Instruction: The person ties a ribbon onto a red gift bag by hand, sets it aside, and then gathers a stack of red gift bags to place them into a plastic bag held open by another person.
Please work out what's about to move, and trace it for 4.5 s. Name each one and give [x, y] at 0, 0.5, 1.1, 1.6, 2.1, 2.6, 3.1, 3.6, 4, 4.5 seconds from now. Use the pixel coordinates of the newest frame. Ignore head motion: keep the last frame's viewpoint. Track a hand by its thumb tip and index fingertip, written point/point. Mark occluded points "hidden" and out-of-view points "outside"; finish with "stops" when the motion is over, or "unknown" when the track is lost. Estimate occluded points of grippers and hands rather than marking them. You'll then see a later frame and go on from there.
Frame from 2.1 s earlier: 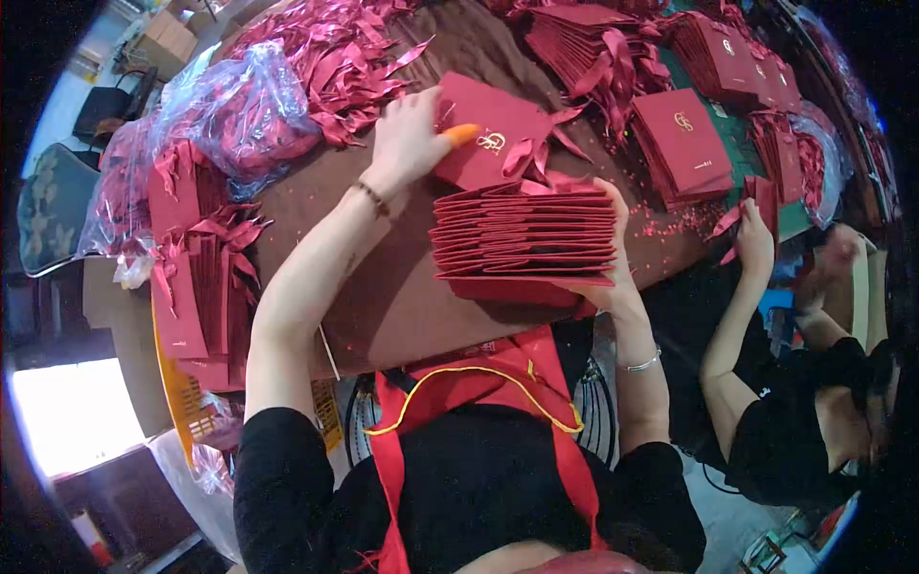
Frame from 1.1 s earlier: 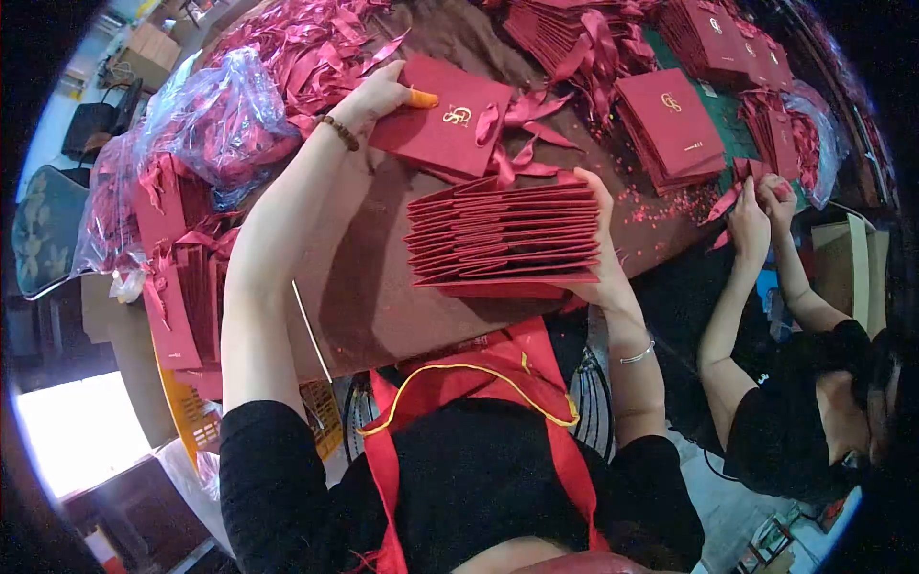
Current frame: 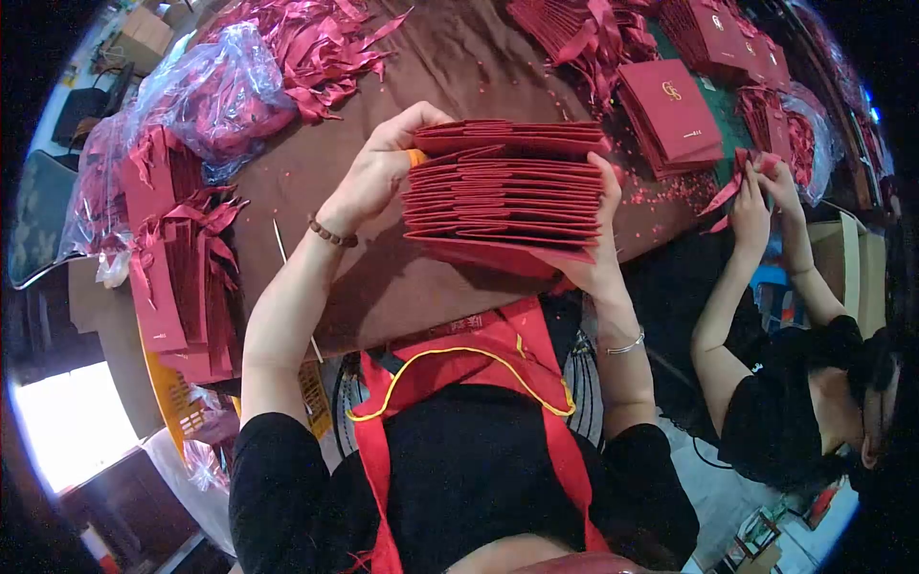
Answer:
stack of red gift bags: [503, 204] [502, 205] [486, 208] [490, 207] [483, 211] [483, 210] [485, 213] [484, 214] [487, 212] [458, 189]
left hand: [429, 160]/[452, 133] [426, 183]/[440, 156] [467, 251]/[406, 137] [350, 194]/[350, 140] [379, 194]/[391, 166] [380, 213]/[386, 177] [382, 227]/[385, 178] [385, 241]/[385, 178] [399, 254]/[386, 177] [438, 245]/[347, 135]
right hand: [518, 247]/[591, 154] [512, 244]/[602, 158] [506, 235]/[552, 149] [509, 255]/[554, 156] [512, 249]/[549, 157] [507, 250]/[550, 155] [518, 237]/[534, 170] [515, 234]/[527, 176] [517, 232]/[527, 182] [479, 232]/[534, 116]

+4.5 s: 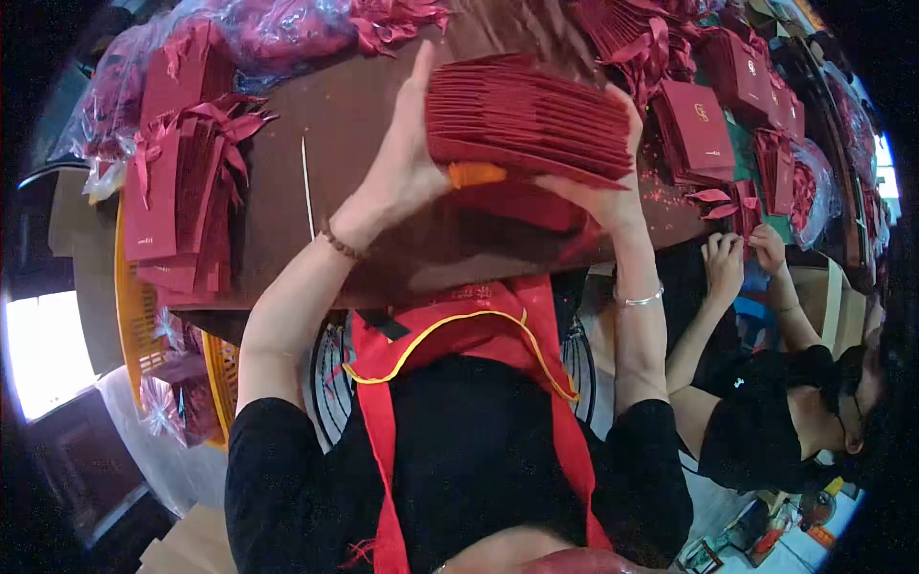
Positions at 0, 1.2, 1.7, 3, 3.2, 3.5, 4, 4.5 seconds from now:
stack of red gift bags: [528, 132] [523, 107] [512, 103] [504, 86] [500, 91] [496, 92] [498, 93] [499, 81]
left hand: [499, 178]/[432, 56] [510, 108]/[514, 38] [506, 101]/[517, 29] [477, 68]/[499, 34] [482, 77]/[497, 36] [482, 79]/[496, 35] [483, 81]/[498, 39] [484, 70]/[517, 27]
right hand: [533, 179]/[608, 90] [614, 32]/[626, 8] [556, 60]/[558, 24] [520, 136]/[547, 34] [524, 149]/[540, 68] [537, 135]/[527, 99] [539, 123]/[541, 110] [534, 123]/[531, 106]

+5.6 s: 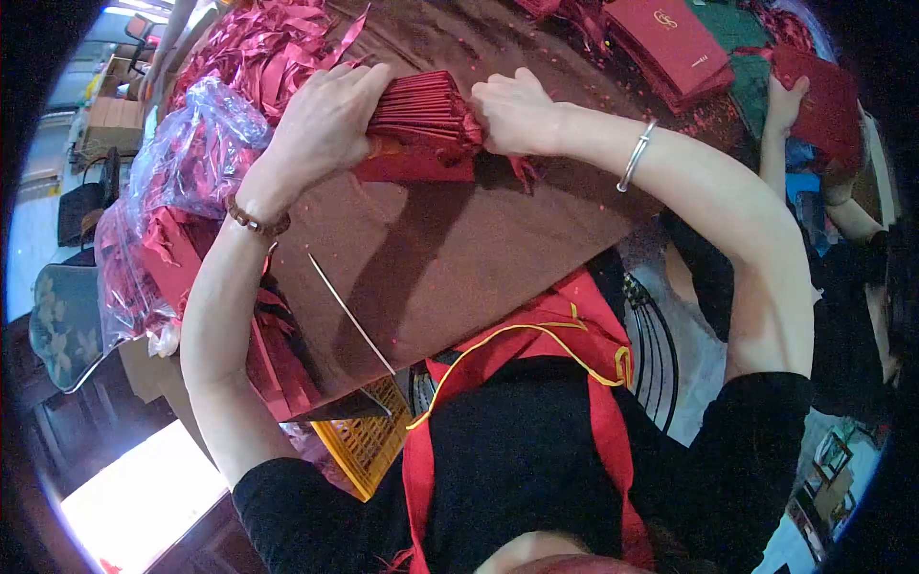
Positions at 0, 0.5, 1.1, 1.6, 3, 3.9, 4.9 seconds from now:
stack of red gift bags: [416, 126] [415, 117] [405, 71] [386, 63] [368, 70] [405, 56] [462, 82]
left hand: [371, 127]/[395, 69] [375, 109]/[380, 76] [354, 61]/[361, 37] [360, 67]/[359, 40] [255, 67]/[307, 32] [379, 113]/[367, 72] [420, 119]/[431, 1]
right hand: [491, 135]/[490, 127] [482, 123]/[478, 101] [457, 83]/[456, 70] [387, 68]/[387, 22] [396, 70]/[401, 26] [425, 56]/[420, 17] [451, 106]/[456, 55]

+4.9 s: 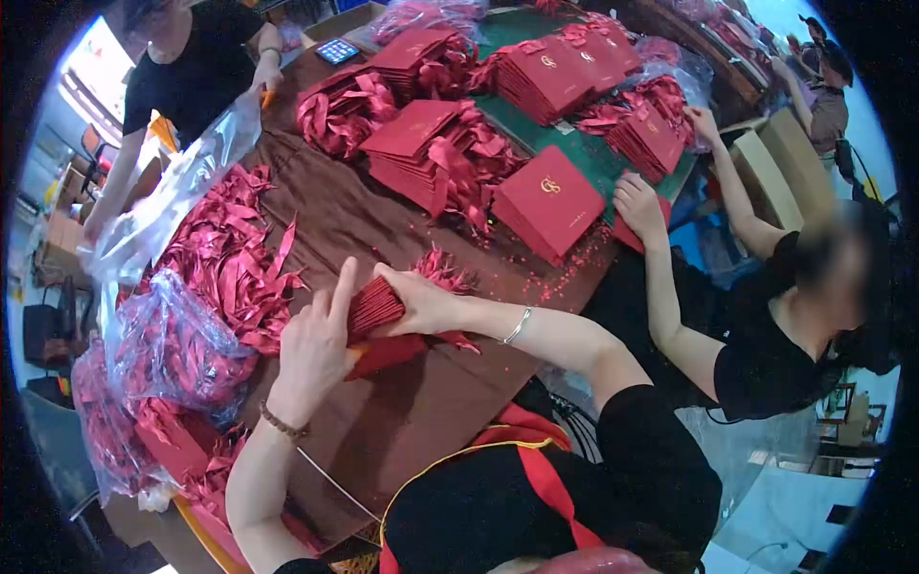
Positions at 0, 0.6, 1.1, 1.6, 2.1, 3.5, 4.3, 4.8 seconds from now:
stack of red gift bags: [382, 319] [382, 328] [388, 314] [380, 320] [379, 322] [329, 345] [342, 286] [342, 295]
left hand: [358, 348]/[348, 262] [359, 343]/[342, 307] [368, 343]/[329, 300] [371, 348]/[335, 306] [365, 356]/[324, 320] [316, 387]/[283, 337] [348, 322]/[304, 282] [284, 294]/[283, 277]
right hand: [378, 336]/[373, 292] [389, 347]/[377, 274] [435, 344]/[428, 313] [426, 320]/[410, 289] [441, 324]/[421, 299] [360, 329]/[357, 302] [359, 271]/[348, 251] [349, 255]/[337, 241]

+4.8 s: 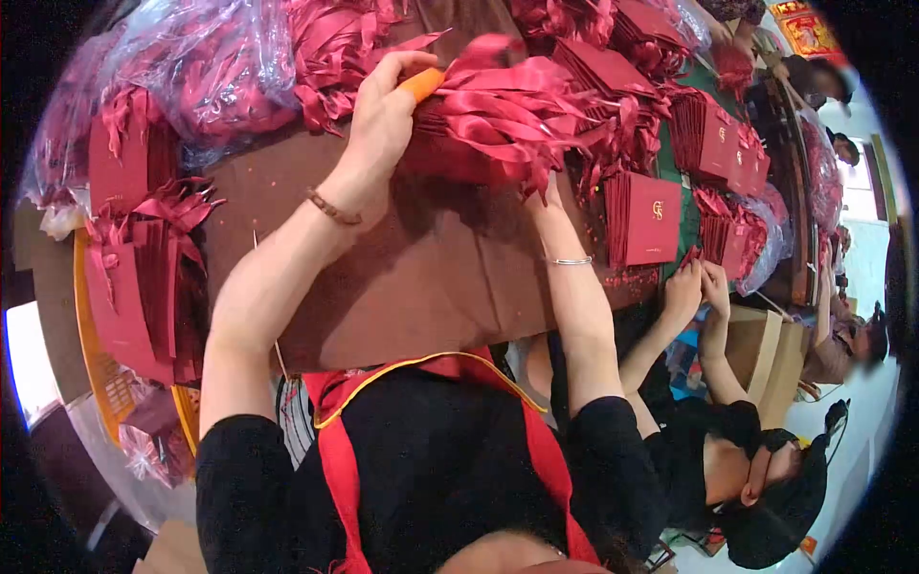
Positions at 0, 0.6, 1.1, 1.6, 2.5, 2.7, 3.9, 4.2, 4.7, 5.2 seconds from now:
stack of red gift bags: [471, 129] [467, 128] [468, 114] [475, 88] [445, 129] [449, 132] [451, 214] [485, 208] [483, 200] [478, 204]
pile of loose red ribbons: [342, 50] [342, 50] [342, 50] [342, 50] [342, 50] [342, 50] [342, 50] [342, 50] outside outside
left hand: [424, 75]/[434, 61] [419, 69]/[430, 39] [452, 146]/[426, 52] [434, 110]/[423, 57] [420, 156]/[395, 100] [427, 157]/[395, 84] [438, 212]/[425, 158] [417, 123]/[425, 122] [390, 118]/[386, 103] [336, 38]/[349, 21]
right hand: [514, 105]/[503, 83] [530, 122]/[512, 101] [517, 117]/[498, 96] [517, 107]/[505, 88] [505, 134]/[476, 125] [549, 170]/[528, 120] [500, 235]/[502, 195] [567, 205]/[539, 180] [548, 192]/[525, 172] [534, 190]/[516, 172]

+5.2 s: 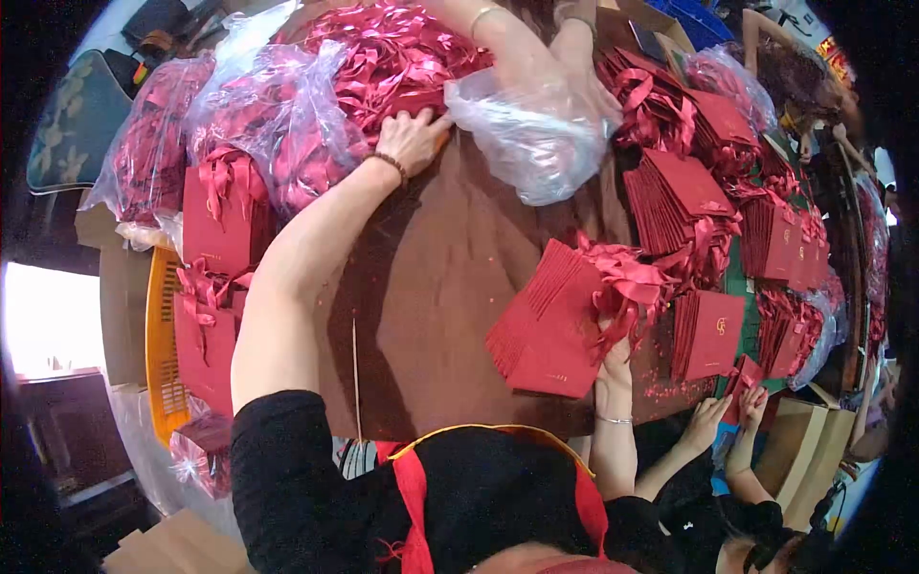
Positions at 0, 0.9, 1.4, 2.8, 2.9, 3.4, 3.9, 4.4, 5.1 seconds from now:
stack of red gift bags: [560, 319] [561, 327] [569, 319] [573, 302] [574, 293] [585, 281] [321, 94] [431, 69] [473, 87]
pile of loose red ribbons: [399, 65] [380, 43] [387, 43] [407, 105] stops
empty clear plastic bag: [534, 136] [534, 136] [534, 136] [534, 136] [534, 136] [534, 136] [534, 136] [528, 164] [536, 167]
left hand: [437, 135]/[448, 118] [457, 91]/[444, 80] [440, 76]/[448, 62] [555, 320]/[553, 262] [552, 302]/[544, 253] [564, 294]/[544, 217] [213, 120]/[232, 88] [333, 40]/[347, 29] [423, 67]/[431, 69]
right hand: [611, 312]/[597, 290] [626, 316]/[602, 299] [637, 304]/[609, 283] [606, 300]/[593, 269] [606, 298]/[594, 266] [599, 281]/[602, 232] [510, 60]/[505, 60] [476, 208]/[502, 196] [506, 259]/[507, 223]

